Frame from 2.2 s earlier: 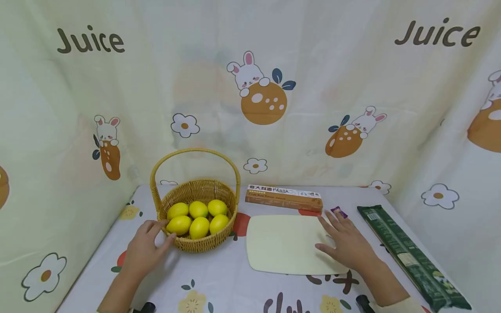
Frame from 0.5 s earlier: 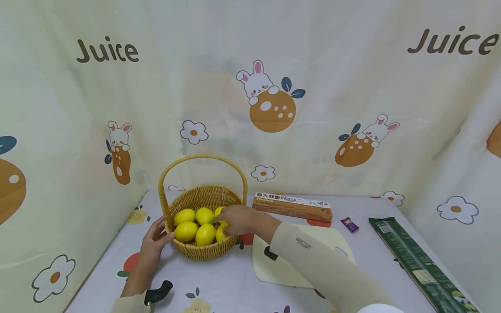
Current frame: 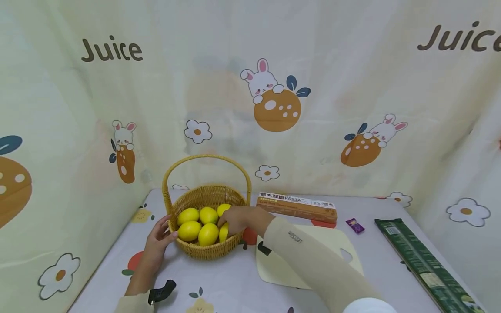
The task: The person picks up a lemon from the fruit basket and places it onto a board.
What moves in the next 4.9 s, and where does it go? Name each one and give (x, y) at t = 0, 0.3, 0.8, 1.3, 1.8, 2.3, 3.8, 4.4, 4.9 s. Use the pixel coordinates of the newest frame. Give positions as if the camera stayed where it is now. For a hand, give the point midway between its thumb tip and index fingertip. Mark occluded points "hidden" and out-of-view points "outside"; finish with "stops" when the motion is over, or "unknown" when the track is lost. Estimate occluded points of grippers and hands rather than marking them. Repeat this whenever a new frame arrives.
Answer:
yellow lemon: (225, 232) (224, 232) (227, 222) (240, 215) (265, 220) (272, 229) (274, 224) stops
right hand: (232, 230) (231, 230) (234, 220) (245, 214) (269, 219) (277, 226) (261, 221) (213, 231) (216, 233)

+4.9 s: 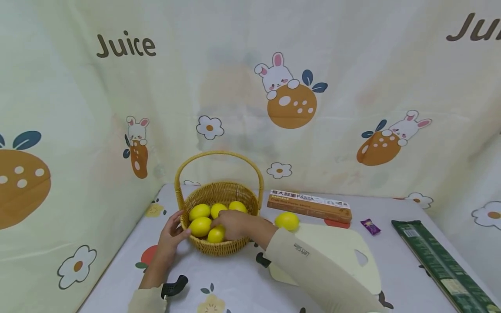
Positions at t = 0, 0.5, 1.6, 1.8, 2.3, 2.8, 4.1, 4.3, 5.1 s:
yellow lemon: (217, 234) (220, 230) (274, 215) (287, 217) (310, 224) (319, 229) stops
right hand: (227, 231) (229, 228) (278, 214) (291, 215) (313, 222) (322, 226) (260, 217) (242, 221) (210, 228)

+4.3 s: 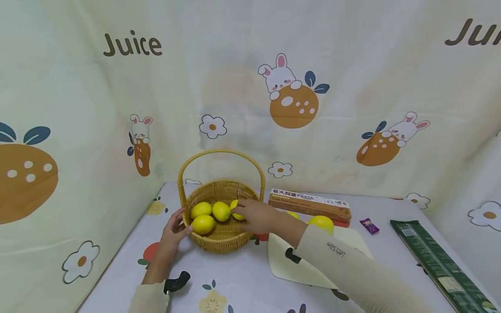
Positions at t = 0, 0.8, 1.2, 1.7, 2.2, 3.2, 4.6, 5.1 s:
yellow lemon: (203, 224) (203, 226) (202, 226) (206, 226) (223, 221) (278, 220) (346, 227) (354, 233)
right hand: (244, 219) (212, 226) (210, 224) (215, 219) (230, 219) (283, 218) (348, 224) (357, 231)

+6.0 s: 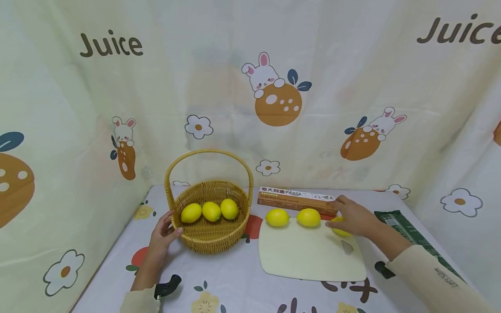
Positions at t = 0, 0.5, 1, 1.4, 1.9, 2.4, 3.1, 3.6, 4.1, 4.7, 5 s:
yellow lemon: (229, 209) (229, 209) (229, 209) (226, 209) (225, 213) (222, 219) (216, 223) (232, 218) (261, 230) (278, 243) (280, 249)
right hand: (332, 214) (277, 211) (237, 209) (230, 209) (228, 210) (229, 212) (226, 219) (239, 215) (266, 227) (283, 240) (286, 246)

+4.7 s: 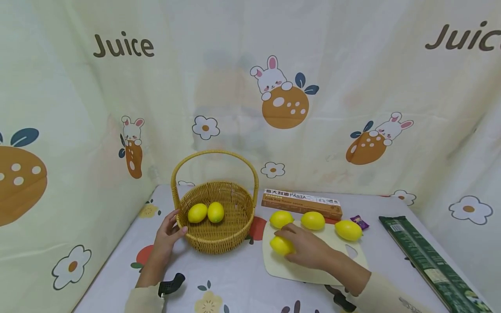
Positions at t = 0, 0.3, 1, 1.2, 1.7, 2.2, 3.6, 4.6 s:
yellow lemon: (215, 212) (215, 212) (215, 212) (215, 212) (215, 212) (215, 212) (217, 219) (228, 216)
right hand: (287, 242) (290, 248) (289, 252) (287, 249) (265, 229) (238, 214) (225, 215) (235, 214)

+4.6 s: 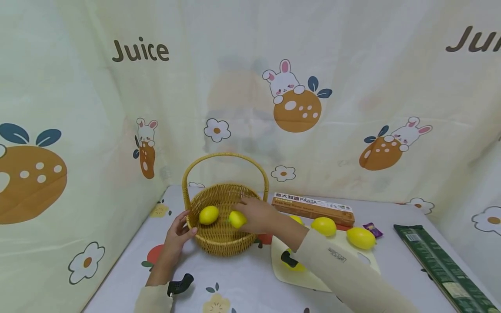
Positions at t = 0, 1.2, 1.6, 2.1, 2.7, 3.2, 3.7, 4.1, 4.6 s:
yellow lemon: (237, 219) (287, 227) (305, 234) (320, 244) (330, 261) (332, 263) (331, 269) (331, 269) hidden
right hand: (244, 217) (290, 227) (306, 235) (320, 243) (330, 260) (331, 261) (326, 255) (304, 247) (263, 230)

